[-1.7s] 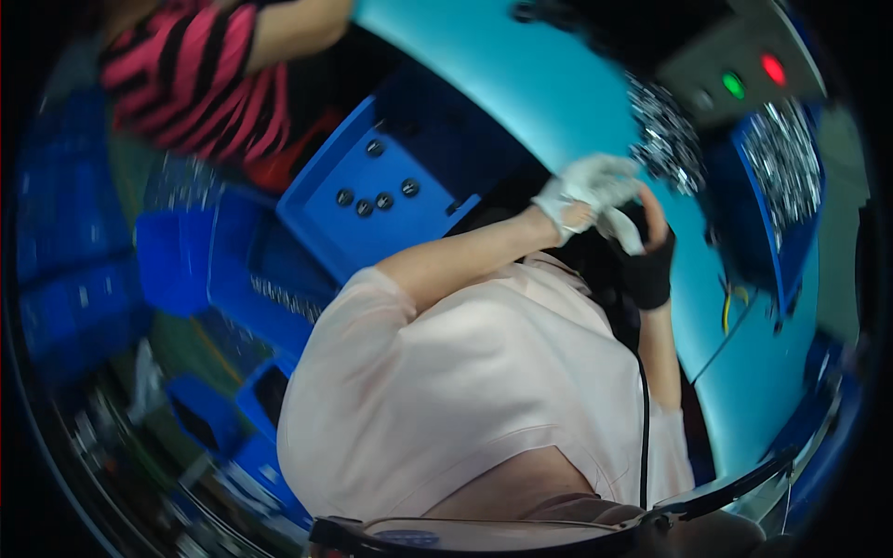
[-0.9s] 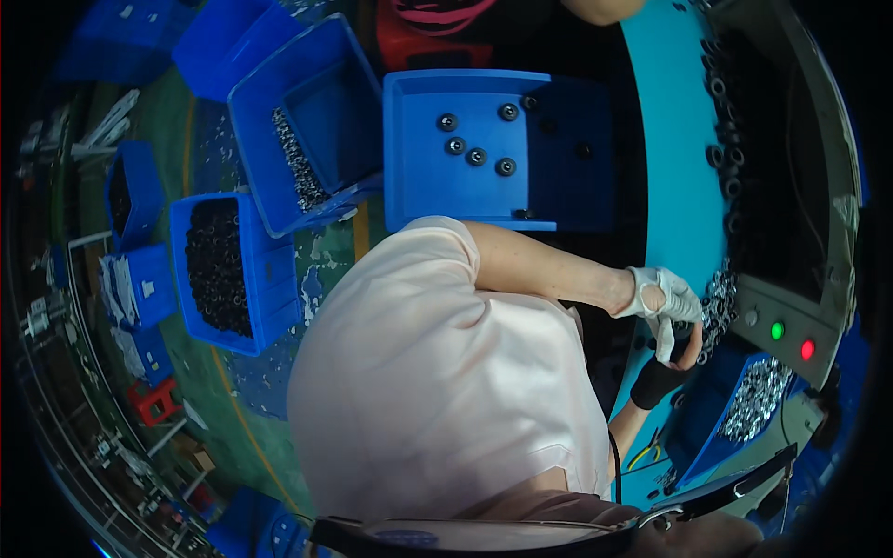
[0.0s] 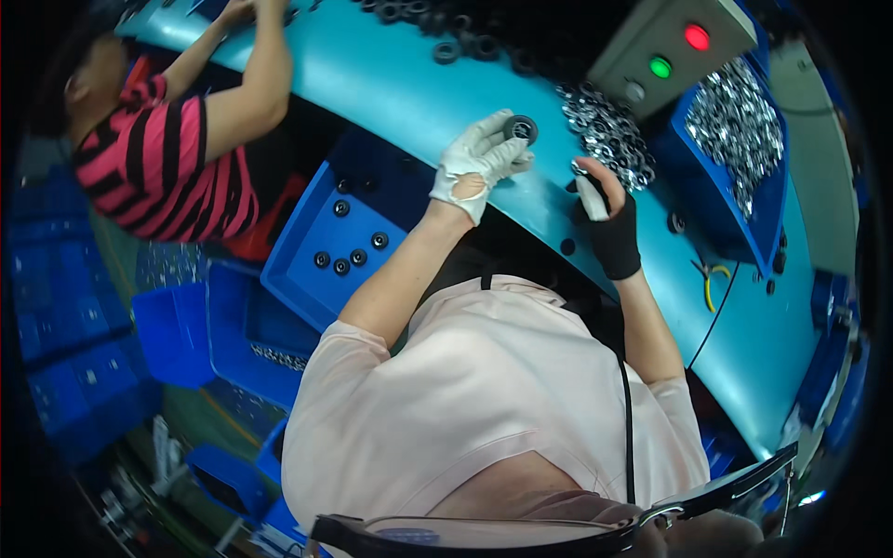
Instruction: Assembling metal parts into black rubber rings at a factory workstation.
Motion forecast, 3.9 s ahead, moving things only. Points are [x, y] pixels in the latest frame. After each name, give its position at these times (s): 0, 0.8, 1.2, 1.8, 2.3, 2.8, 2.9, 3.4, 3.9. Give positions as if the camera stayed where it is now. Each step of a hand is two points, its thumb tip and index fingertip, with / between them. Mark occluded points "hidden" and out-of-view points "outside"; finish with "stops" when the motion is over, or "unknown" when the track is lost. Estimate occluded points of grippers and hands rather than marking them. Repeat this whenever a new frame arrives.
black rubber wheel with metal hub: [520, 131] [561, 158] [563, 156] [539, 110] [549, 118] [559, 133] [558, 134] [550, 139] [554, 163]
left hand: [520, 143]/[509, 118] [561, 172]/[557, 141] [560, 166]/[554, 140] [543, 122]/[529, 98] [551, 130]/[540, 103] [557, 144]/[546, 115] [555, 145]/[545, 116] [550, 150]/[540, 122] [551, 173]/[543, 145]
right hand: [579, 186]/[576, 162] [570, 160]/[566, 148] [591, 167]/[593, 147] [717, 454]/[695, 416] [661, 364]/[666, 336] [577, 166]/[574, 139] [575, 165]/[572, 137] [566, 172]/[565, 143] [562, 186]/[560, 154]

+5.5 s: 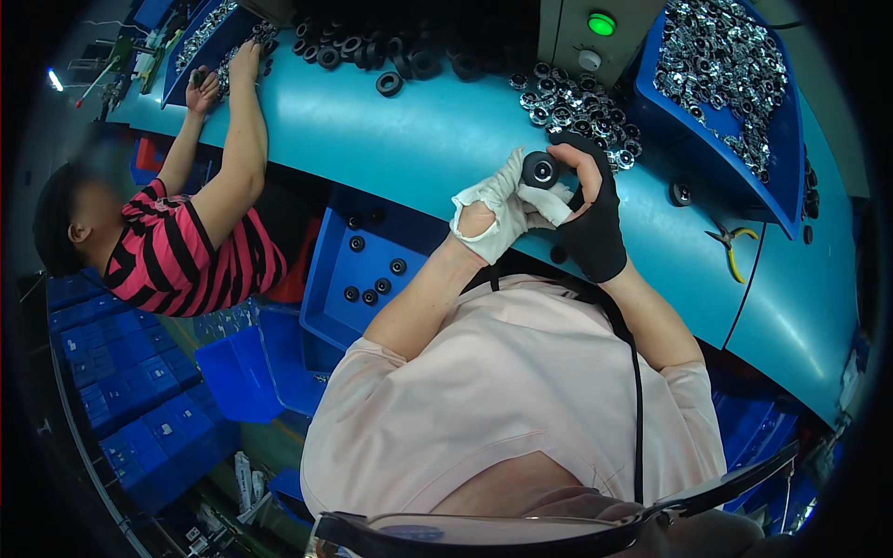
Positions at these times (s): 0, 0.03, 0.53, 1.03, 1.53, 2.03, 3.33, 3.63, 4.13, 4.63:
black rubber wheel with metal hub: [541, 170] [541, 170] [542, 167] [544, 166] [552, 159] [547, 148] [570, 168] [561, 179] [560, 162] [552, 152]
yellow-handled pliers: [728, 240] [728, 240] [728, 240] [728, 240] [728, 240] [723, 237] [610, 180] [608, 192] [595, 196] [588, 190]
left hand: [506, 151]/[546, 167] [507, 151]/[546, 166] [509, 150]/[546, 161] [511, 145]/[551, 164] [521, 137]/[573, 158] [521, 133]/[568, 146] [565, 182]/[579, 135] [580, 201]/[590, 158] [591, 190]/[583, 143] [577, 165]/[561, 128]
right hand: [529, 192]/[553, 148] [529, 192]/[554, 147] [530, 192]/[553, 150] [534, 190]/[555, 148] [709, 248]/[725, 227] [715, 238]/[725, 229] [606, 190]/[622, 184] [612, 210]/[616, 199] [587, 219]/[582, 213] [578, 217]/[570, 208]

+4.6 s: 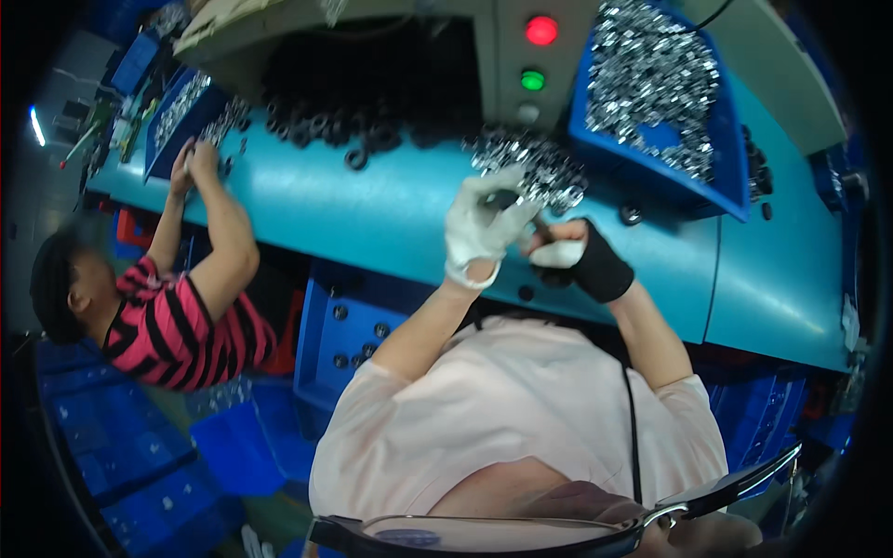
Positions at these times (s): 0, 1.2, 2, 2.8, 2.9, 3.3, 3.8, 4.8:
black rubber wheel with metal hub: [502, 202] [495, 179] hidden [491, 180] [488, 178] [497, 199] [492, 188] [511, 171]
yellow-handled pliers: [540, 229] [531, 200] [547, 201] [529, 185] [525, 184] [521, 200] [523, 192] [655, 267]
left hand: [526, 209]/[507, 179] [472, 156]/[502, 148] [525, 206]/[505, 146] [455, 141]/[503, 136] [445, 138]/[502, 134] [483, 149]/[530, 161] [465, 154]/[500, 149] [524, 167]/[528, 153]
right hand: [535, 255]/[528, 248] [541, 215]/[539, 196] [569, 206]/[569, 204] [549, 199]/[544, 190] [548, 198]/[541, 187] [544, 202]/[543, 199] [547, 201]/[548, 195] [649, 273]/[666, 257]

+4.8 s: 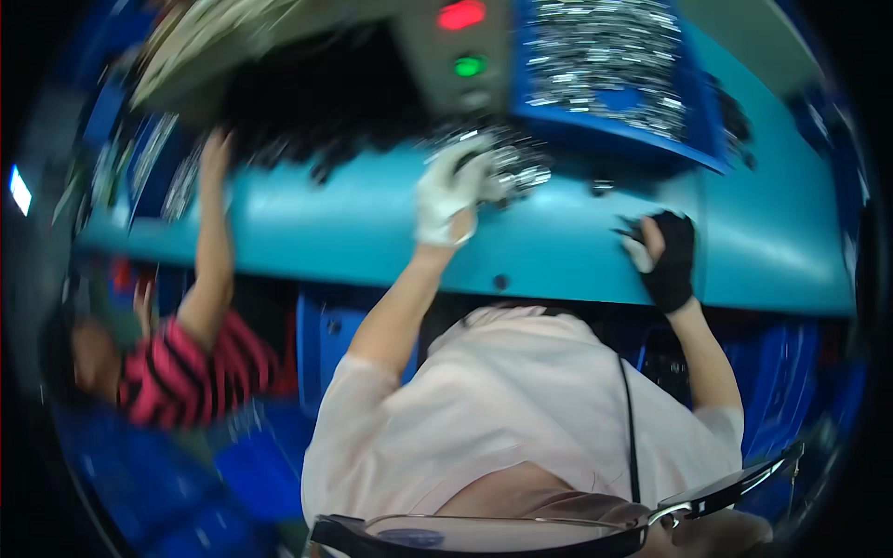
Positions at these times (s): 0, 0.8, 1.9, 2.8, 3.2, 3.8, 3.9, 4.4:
black rubber wheel with metal hub: [467, 163] [521, 150] [524, 160] [529, 173] [524, 168] [523, 145] [481, 154] hidden
left hand: [478, 156]/[482, 141] [535, 153]/[536, 133] [531, 158]/[526, 132] [526, 147]/[534, 144] [513, 146]/[529, 142] [513, 134]/[516, 123] [475, 142]/[481, 133] [360, 351]/[359, 346]
right hand: [631, 240]/[646, 220] [528, 174]/[534, 147] [527, 195]/[533, 145] [523, 199]/[533, 153] [522, 199]/[541, 147] [550, 181]/[553, 144] [573, 163]/[573, 141] [541, 186]/[534, 164]

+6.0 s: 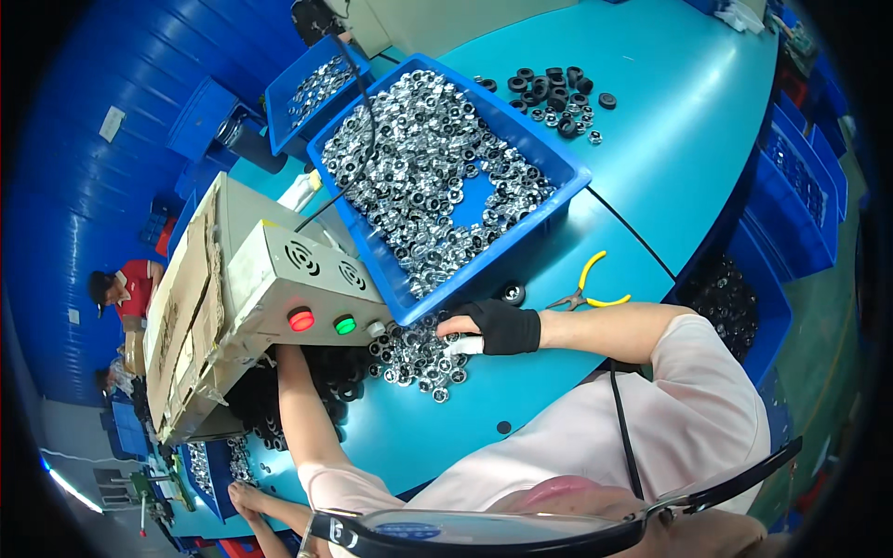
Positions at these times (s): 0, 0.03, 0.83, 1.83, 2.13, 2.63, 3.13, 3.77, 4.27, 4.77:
black rubber ring: hidden hidden [432, 353] [438, 340] [435, 325] [440, 330] [449, 327] [432, 327] [438, 326] [454, 330]
shiny metal hub: [446, 335] [446, 336] [439, 346] [452, 333] [460, 306] [459, 319] [457, 321] [458, 317] [457, 319] [457, 329]
left hand: [279, 287]/[261, 278] [276, 289]/[258, 281] [413, 356]/[414, 336] [425, 344]/[423, 324] [411, 332]/[430, 314] [418, 339]/[431, 314] [438, 332]/[446, 314] [402, 332]/[434, 319] [410, 330]/[442, 320] [438, 326]/[450, 313]
right hand: [459, 354]/[443, 339] [456, 353]/[441, 338] [449, 359]/[433, 337] [461, 346]/[444, 320] [469, 329]/[454, 298] [468, 334]/[452, 307] [464, 335]/[449, 312] [465, 331]/[449, 307] [466, 332]/[453, 306] [464, 347]/[452, 322]

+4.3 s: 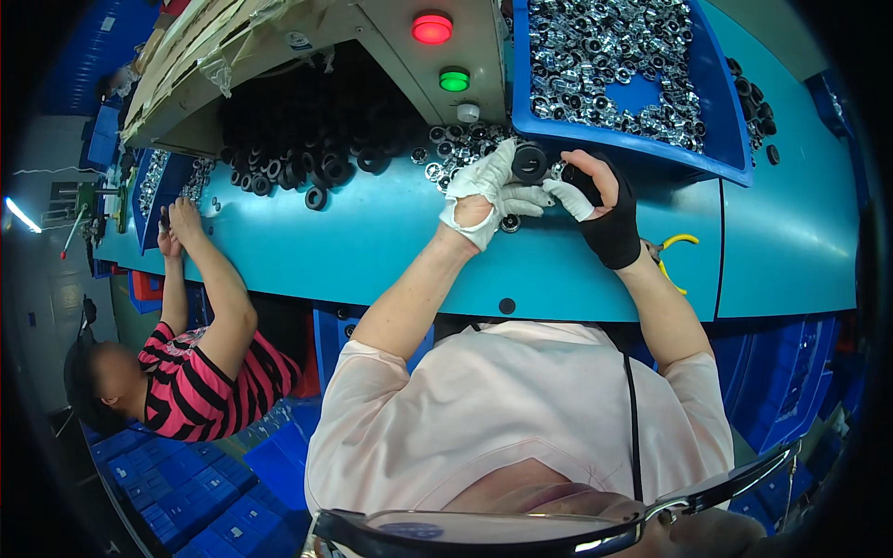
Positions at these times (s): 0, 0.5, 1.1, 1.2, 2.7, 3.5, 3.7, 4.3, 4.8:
black rubber ring: [529, 162] [542, 178] [536, 188] [533, 190] [530, 181] [522, 183] [522, 177] [511, 177] [515, 184]
left hand: [503, 142]/[532, 159] [530, 161]/[543, 161] [543, 196]/[537, 171] [542, 197]/[536, 174] [510, 174]/[519, 161] [523, 184]/[521, 166] [530, 187]/[522, 155] [523, 180]/[510, 168] [511, 170]/[510, 170]
right hand: [553, 190]/[566, 156] [540, 202]/[553, 169] [539, 206]/[549, 180] [539, 207]/[550, 183] [525, 204]/[526, 183] [525, 203]/[526, 177] [522, 205]/[526, 163] [513, 212]/[516, 157] [511, 212]/[508, 158]

